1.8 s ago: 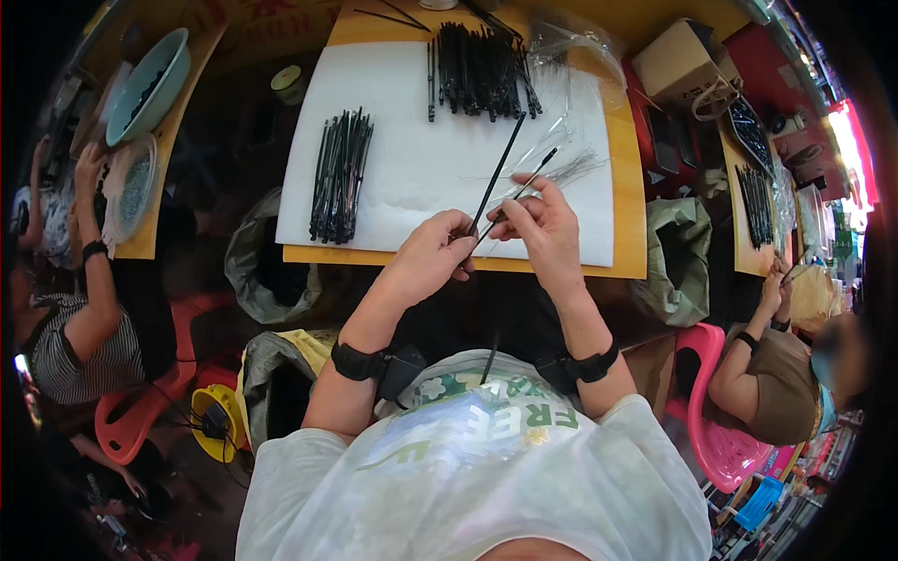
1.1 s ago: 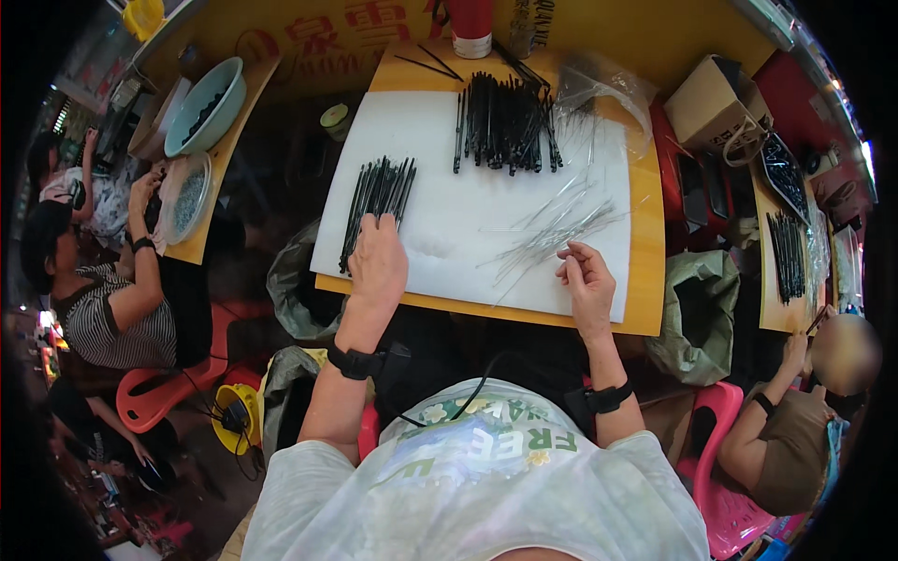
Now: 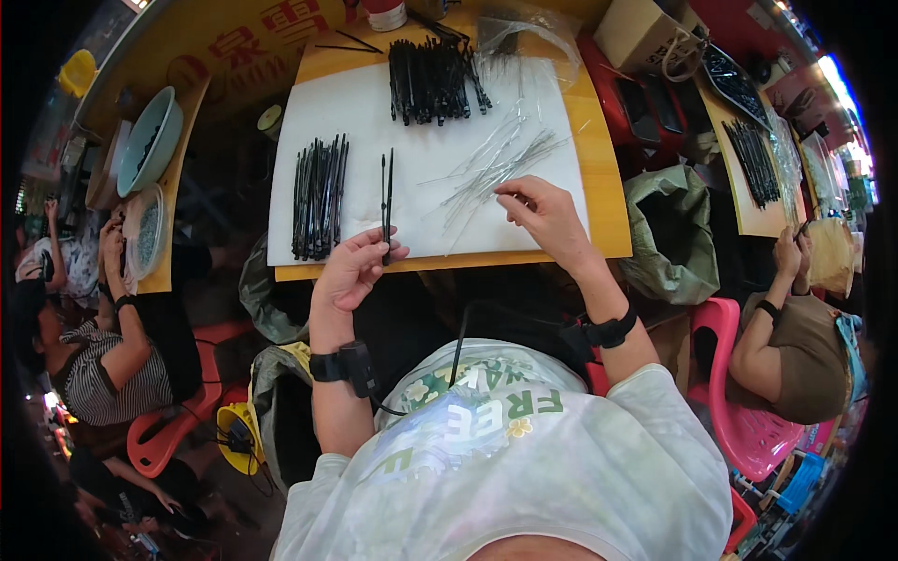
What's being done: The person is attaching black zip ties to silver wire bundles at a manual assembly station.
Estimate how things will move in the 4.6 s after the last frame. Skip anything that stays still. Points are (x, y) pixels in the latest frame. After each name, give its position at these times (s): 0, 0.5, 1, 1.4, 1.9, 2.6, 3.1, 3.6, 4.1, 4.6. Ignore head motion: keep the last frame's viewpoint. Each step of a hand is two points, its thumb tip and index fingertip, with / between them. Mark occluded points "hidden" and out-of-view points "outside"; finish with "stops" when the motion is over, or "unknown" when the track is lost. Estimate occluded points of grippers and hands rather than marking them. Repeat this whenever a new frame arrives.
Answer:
black hinged plastic strip: (387, 206) (391, 208) (376, 193) (390, 191) (436, 194) (419, 196) (420, 197) (427, 195) (410, 197) (423, 194)
thin silver wire: hidden hidden hidden (534, 163) (479, 208) (463, 228) (462, 230) stops
left hand: (383, 240)/(390, 229) (378, 236)/(389, 226) (388, 247)/(389, 235) (388, 242)/(392, 235) (433, 232)/(443, 235) (421, 232)/(432, 235) (422, 235)/(433, 235) (424, 239)/(436, 238) (427, 240)/(433, 237) (434, 249)/(436, 246)
right hand: (507, 199)/(501, 189) (505, 194)/(504, 186) (501, 196)/(500, 187) (531, 175)/(529, 166) (489, 194)/(485, 191) (469, 212)/(465, 209) (470, 213)/(465, 210) (469, 214)/(463, 210) (478, 203)/(472, 199) (480, 214)/(467, 202)

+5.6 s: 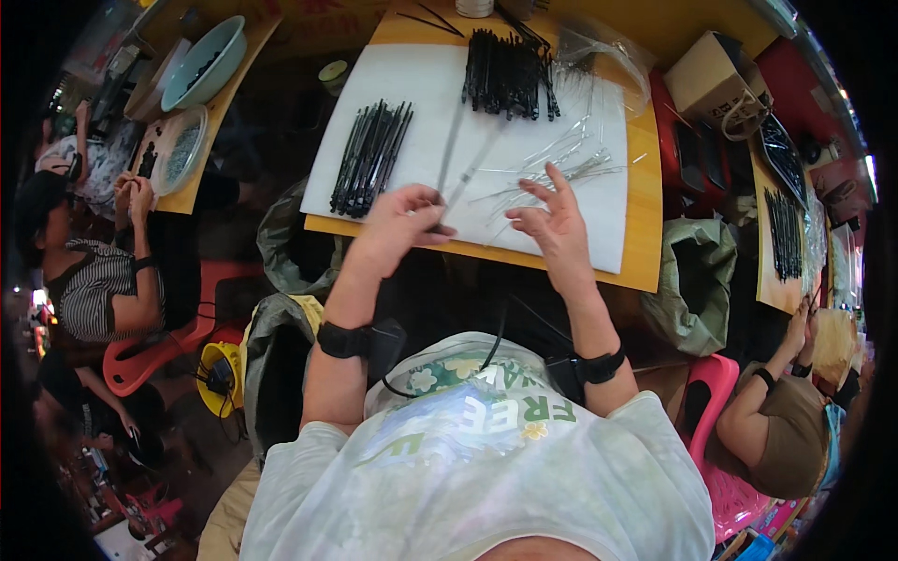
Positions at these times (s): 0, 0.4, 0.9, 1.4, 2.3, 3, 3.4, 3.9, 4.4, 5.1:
black hinged plastic strip: (448, 157) (395, 138) hidden hidden hidden hidden hidden hidden hidden hidden
black hinged plastic strip: hidden hidden (468, 70) (447, 126) (429, 197) (466, 203) (480, 214) (483, 207) (502, 210) (483, 210)
thin silver wire: hidden hidden hidden hidden hidden (598, 209) (514, 245) (514, 254) (516, 260) (527, 247)
left hand: (439, 208)/(443, 202) (391, 169)/(382, 159) (465, 73)/(460, 82) (426, 150)/(431, 148) (423, 253)/(427, 247) (462, 258)/(460, 234) (466, 260)/(478, 253) (476, 254)/(486, 250) (489, 275)/(499, 270) (488, 266)/(492, 260)
right hand: (525, 208)/(539, 173) (598, 204)/(599, 192) (590, 204)/(583, 201) (590, 205)/(585, 202) (561, 204)/(562, 198) (614, 200)/(610, 194) (530, 236)/(524, 231) (530, 241)/(524, 233) (524, 245)/(517, 235) (546, 239)/(542, 225)

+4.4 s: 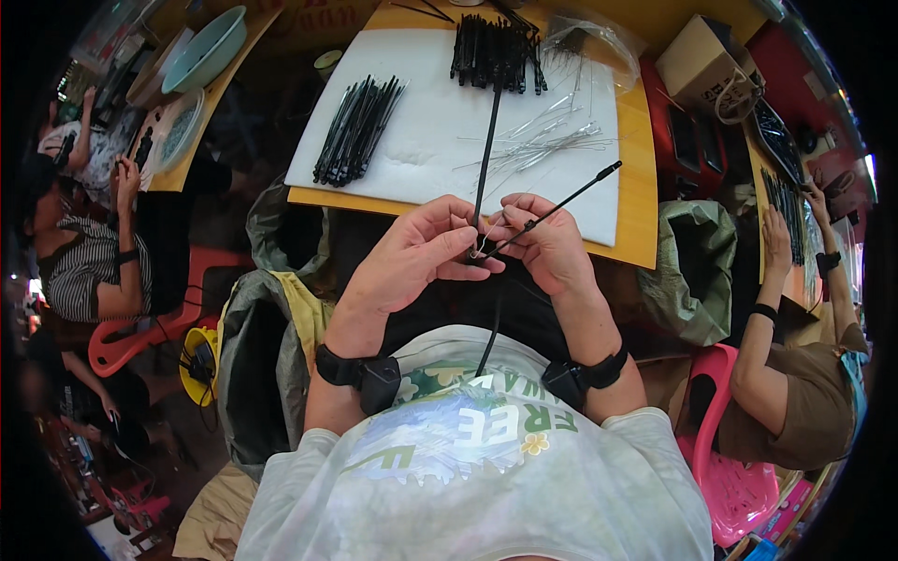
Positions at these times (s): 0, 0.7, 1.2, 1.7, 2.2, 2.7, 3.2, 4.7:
black hinged plastic strip: (485, 165) (465, 165) (470, 163) (495, 176) (493, 153) (382, 122) hidden hidden
black hinged plastic strip: hidden hidden hidden hidden hidden hidden (461, 54) (419, 162)
thin silver wire: (502, 224) (512, 206) (509, 210) (510, 213) hidden hidden hidden hidden
left hand: (470, 227)/(481, 224) (471, 224)/(475, 220) (470, 233)/(474, 228) (477, 246)/(482, 240) (474, 216)/(475, 210) (363, 138)/(353, 133) (468, 62)/(456, 72) (404, 206)/(410, 185)
right hand: (511, 207)/(503, 199) (533, 196)/(528, 183) (531, 187)/(517, 176) (515, 208)/(508, 203) (515, 198)/(529, 163) (563, 189)/(569, 167) (572, 190)/(571, 182) (555, 159)/(556, 152)

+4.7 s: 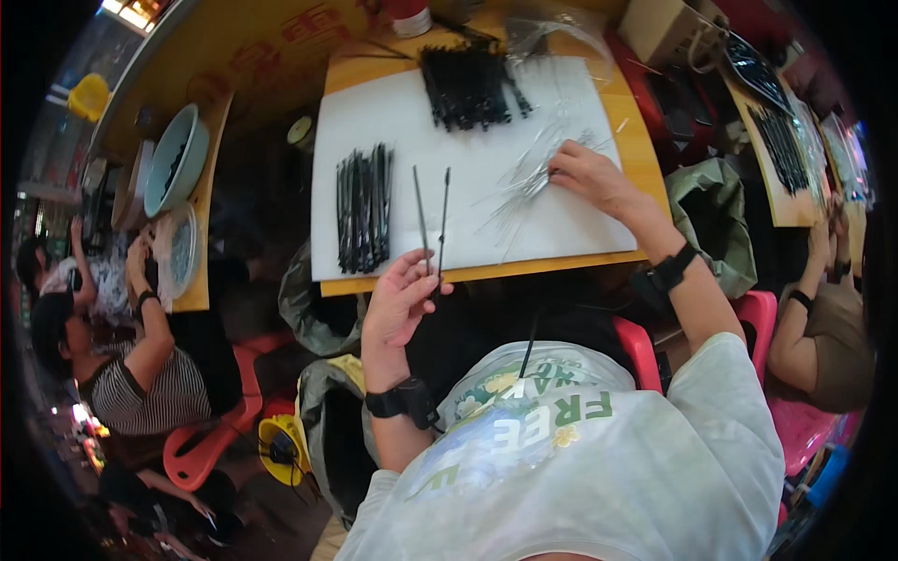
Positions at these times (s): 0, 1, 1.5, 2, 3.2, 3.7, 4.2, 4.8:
black hinged plastic strip: (432, 229) (415, 230) (414, 235) (492, 194) (457, 196) (458, 195) (453, 206) (450, 197)
thin silver wire: hidden hidden hidden (580, 170) (501, 221) (496, 240) (496, 238) (504, 229)
left hand: (433, 277)/(431, 252) (428, 272)/(423, 255) (426, 275)/(424, 259) (470, 255)/(470, 239) (463, 248)/(469, 239) (465, 250)/(472, 241) (458, 245)/(466, 238) (469, 252)/(472, 240)
right hand: (555, 179)/(553, 172) (562, 180)/(563, 170) (537, 234)/(537, 230) (585, 167)/(581, 158) (505, 209)/(502, 208) (501, 214)/(497, 216) (500, 214)/(496, 215) (509, 209)/(505, 208)

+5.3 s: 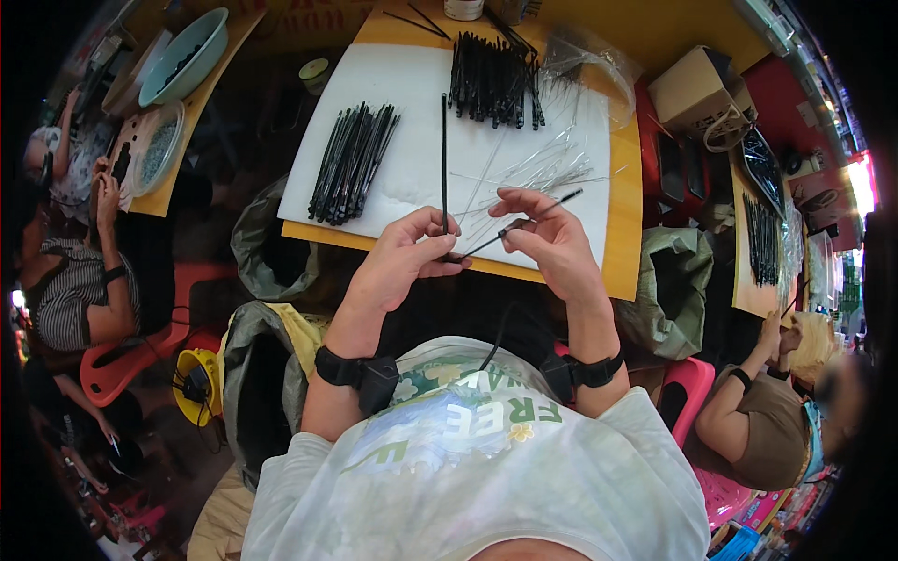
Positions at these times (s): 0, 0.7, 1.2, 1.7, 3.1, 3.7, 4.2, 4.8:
black hinged plastic strip: (445, 175) (481, 187) (482, 189) (481, 184) (379, 156) hidden hidden hidden
black hinged plastic strip: hidden hidden hidden hidden (448, 76) (433, 86) (356, 146) (372, 142)
left hand: (453, 237)/(455, 235) (462, 249)/(465, 244) (461, 248)/(464, 243) (464, 239)/(465, 235) (418, 101)/(413, 108) (421, 90)/(414, 97) (355, 165)/(339, 173) (362, 144)/(348, 152)
right hand: (510, 223)/(502, 196) (507, 217)/(504, 213) (501, 218)/(500, 211) (495, 212)/(501, 193) (544, 206)/(543, 198) (539, 210)/(537, 202) stops

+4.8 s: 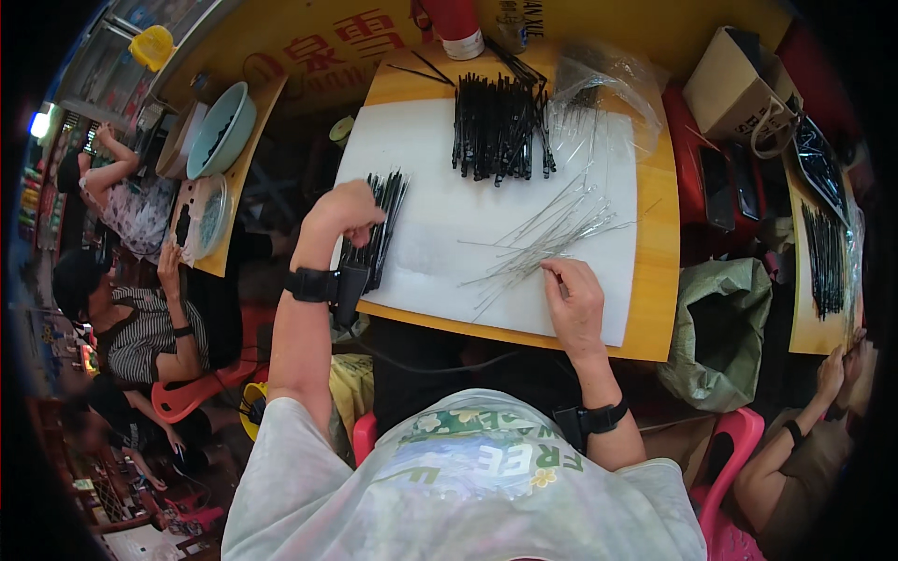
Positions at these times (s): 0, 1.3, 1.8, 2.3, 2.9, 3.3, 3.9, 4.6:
black hinged plastic strip: hidden (417, 143) (423, 253) (395, 279) (412, 265) (408, 267) (454, 255) (474, 265)
thin silver wire: hidden hidden hidden hidden hidden (529, 249) (508, 270) (486, 284)
left hand: (375, 216)/(363, 224) (426, 152)/(427, 158) (397, 262)/(405, 258) (402, 305)/(413, 303) (402, 306)/(417, 298) (401, 306)/(403, 281) (439, 309)/(447, 293) (448, 321)/(457, 312)
right hand: (552, 271)/(550, 263) (550, 271)/(548, 264) (567, 272)/(566, 263) (550, 254)/(550, 243) (550, 257)/(536, 246) (566, 266)/(546, 251) (508, 284)/(503, 262) (478, 276)/(484, 268)

